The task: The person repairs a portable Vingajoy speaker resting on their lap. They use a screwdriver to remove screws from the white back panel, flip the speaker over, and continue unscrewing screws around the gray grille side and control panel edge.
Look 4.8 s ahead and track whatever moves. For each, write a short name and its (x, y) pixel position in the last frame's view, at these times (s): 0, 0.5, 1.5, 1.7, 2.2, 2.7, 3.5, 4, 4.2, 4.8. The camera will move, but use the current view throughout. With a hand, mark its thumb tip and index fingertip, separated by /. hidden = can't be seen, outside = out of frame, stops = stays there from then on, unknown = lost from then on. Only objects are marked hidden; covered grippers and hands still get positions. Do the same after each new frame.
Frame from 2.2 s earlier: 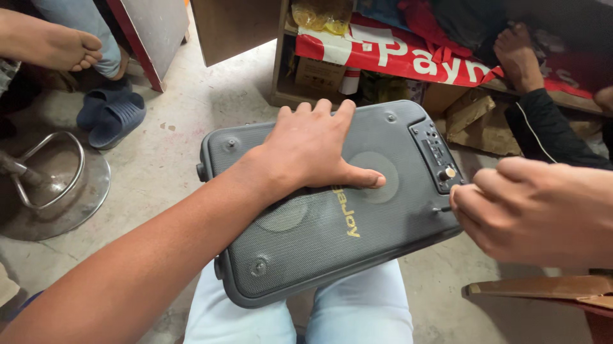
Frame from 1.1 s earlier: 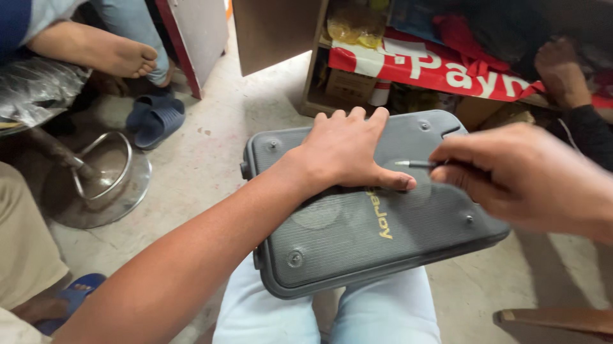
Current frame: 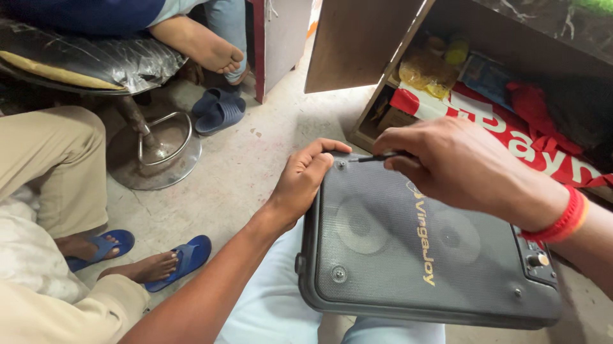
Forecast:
small black screwdriver: (388, 157) (371, 159) (352, 157) (350, 158) (345, 162) (347, 161) (344, 164) (345, 164) (342, 168) (341, 168)
left hand: (330, 157)/(349, 155) (330, 159)/(349, 156) (333, 159)/(351, 154) (333, 160)/(351, 156) (333, 159)/(348, 155) (333, 160)/(349, 156) (331, 160)/(344, 141) stops
right hand: (387, 170)/(380, 152) (379, 170)/(369, 151) (387, 146)/(357, 136) (383, 142)/(372, 134) (368, 145)/(377, 141) (374, 154)/(385, 143) (362, 147)/(358, 140) (368, 148)/(362, 140) (364, 151)/(379, 143) (365, 153)/(372, 144)

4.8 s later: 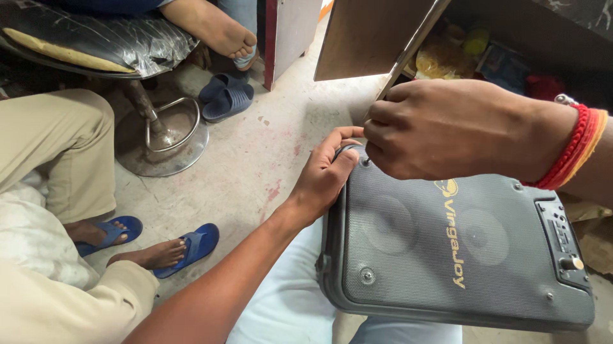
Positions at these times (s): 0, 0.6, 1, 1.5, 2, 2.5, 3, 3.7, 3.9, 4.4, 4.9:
small black screwdriver: (369, 160) (367, 161) (374, 155) (373, 157) (380, 151) (371, 157) (367, 161) (372, 156) (369, 160) (376, 156) (412, 233)
left hand: (355, 153)/(369, 133) (355, 152)/(364, 133) (355, 152)/(367, 134) (355, 154)/(367, 135) (355, 153)/(367, 134) (355, 153)/(366, 136) (356, 152)/(368, 135) (356, 152)/(367, 133) (354, 155)/(367, 135) (356, 153)/(368, 135) (358, 167)/(371, 152)
right hand: (396, 144)/(403, 135) (392, 146)/(407, 137) (395, 141)/(382, 130) (397, 140)/(414, 133) (407, 141)/(394, 131) (397, 137)/(409, 139) (392, 144)/(400, 136) (401, 145)/(402, 139) (397, 145)/(406, 138) (408, 147)/(415, 145) (420, 250)/(410, 223)

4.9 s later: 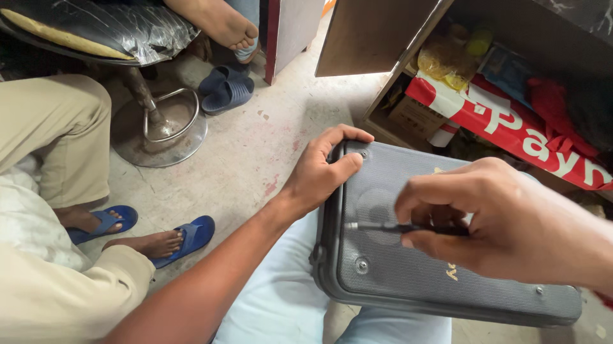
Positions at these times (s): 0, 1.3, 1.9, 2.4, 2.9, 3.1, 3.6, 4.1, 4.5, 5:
gray Vingajoy portable speaker: (444, 234) (442, 233) (446, 231) (446, 231) (444, 232) (442, 231) (444, 232) (445, 233) (445, 231) (448, 218)
small black screwdriver: (407, 227) (424, 251) (380, 257) (379, 253) (379, 260) (388, 249) (408, 236) (378, 247) (397, 216) (418, 184)
left hand: (355, 161)/(369, 146) (338, 231)/(363, 206) (340, 220)/(364, 196) (341, 217)/(364, 194) (343, 219)/(365, 195) (342, 219)/(365, 196) (342, 236)/(365, 189) (340, 241)/(363, 193) (348, 241)/(362, 194) (349, 210)/(370, 167)
right hand: (414, 244)/(405, 218) (407, 251)/(419, 234) (384, 259)/(384, 230) (389, 256)/(392, 221) (380, 273)/(382, 236) (363, 259)/(384, 212) (385, 235)/(428, 193) (358, 255)/(382, 220) (354, 276)/(346, 248) (405, 197)/(436, 136)

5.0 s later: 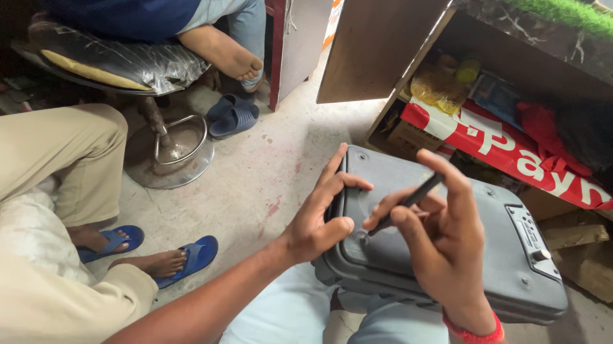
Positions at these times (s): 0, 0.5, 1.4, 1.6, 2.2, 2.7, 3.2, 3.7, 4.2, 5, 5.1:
gray Vingajoy portable speaker: (439, 235) (442, 227) (429, 229) (427, 228) (402, 232) (405, 239) (433, 239) (430, 225) stops
small black screwdriver: (407, 202) (435, 183) (585, 310) (593, 319) hidden hidden hidden (428, 222) (400, 213) (365, 212) (366, 213)
left hand: (346, 228)/(365, 188) (354, 271)/(359, 226) (345, 246)/(348, 227) (335, 223)/(344, 212) (305, 230)/(307, 203) (316, 244)/(316, 203) (333, 247)/(324, 201) (339, 239)/(328, 196) stops
right hand: (396, 214)/(421, 158) (432, 183)/(459, 144) (580, 303)/(544, 263) (578, 305)/(541, 274) (528, 324)/(486, 306) (512, 343)/(487, 322) (554, 316)/(550, 305) (433, 227)/(469, 198) (400, 215)/(431, 185) (367, 221)/(381, 186) (370, 218)/(377, 183)

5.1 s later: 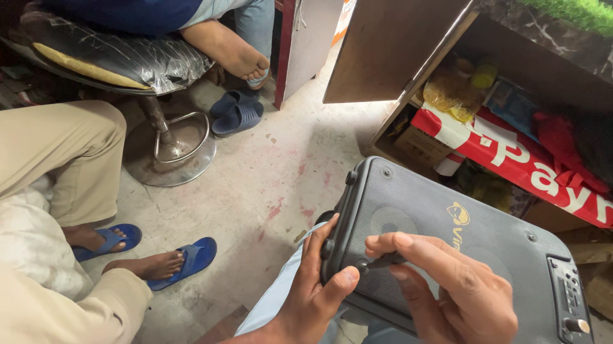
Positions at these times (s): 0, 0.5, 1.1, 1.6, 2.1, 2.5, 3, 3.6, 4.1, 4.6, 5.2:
small black screwdriver: (386, 261) (383, 257) (402, 240) hidden hidden hidden (380, 258) (382, 259) (384, 266) stops
left hand: (351, 273)/(338, 219) (351, 273)/(338, 218) (351, 273)/(337, 219) (351, 271)/(337, 218) (352, 271)/(337, 218) (352, 270)/(338, 217) (350, 271)/(335, 218) (359, 271)/(334, 217) (363, 274)/(343, 226) (367, 274)/(338, 216) (369, 277)/(342, 220)
right hand: (390, 264)/(402, 230) (380, 252)/(406, 224) (401, 241)/(427, 207) (386, 276)/(387, 252) (385, 286)/(376, 256) (370, 265)/(376, 234) (388, 251)/(397, 225) (429, 287)/(413, 256) (441, 281)/(451, 269) (400, 274)/(435, 273) (441, 272)/(458, 256)

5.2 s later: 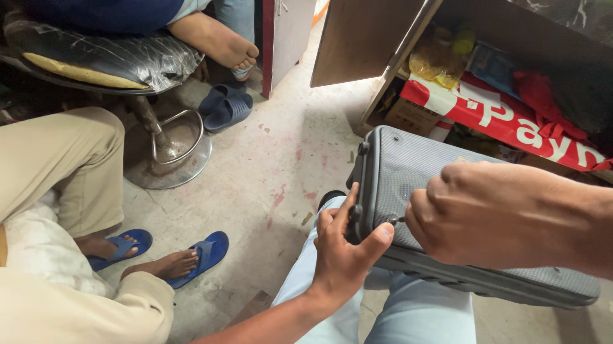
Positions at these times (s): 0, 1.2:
small black screwdriver: (403, 220) (586, 292)
left hand: (390, 233)/(354, 189) (420, 267)/(451, 211)
right hand: (454, 218)/(468, 201) (581, 300)/(573, 275)

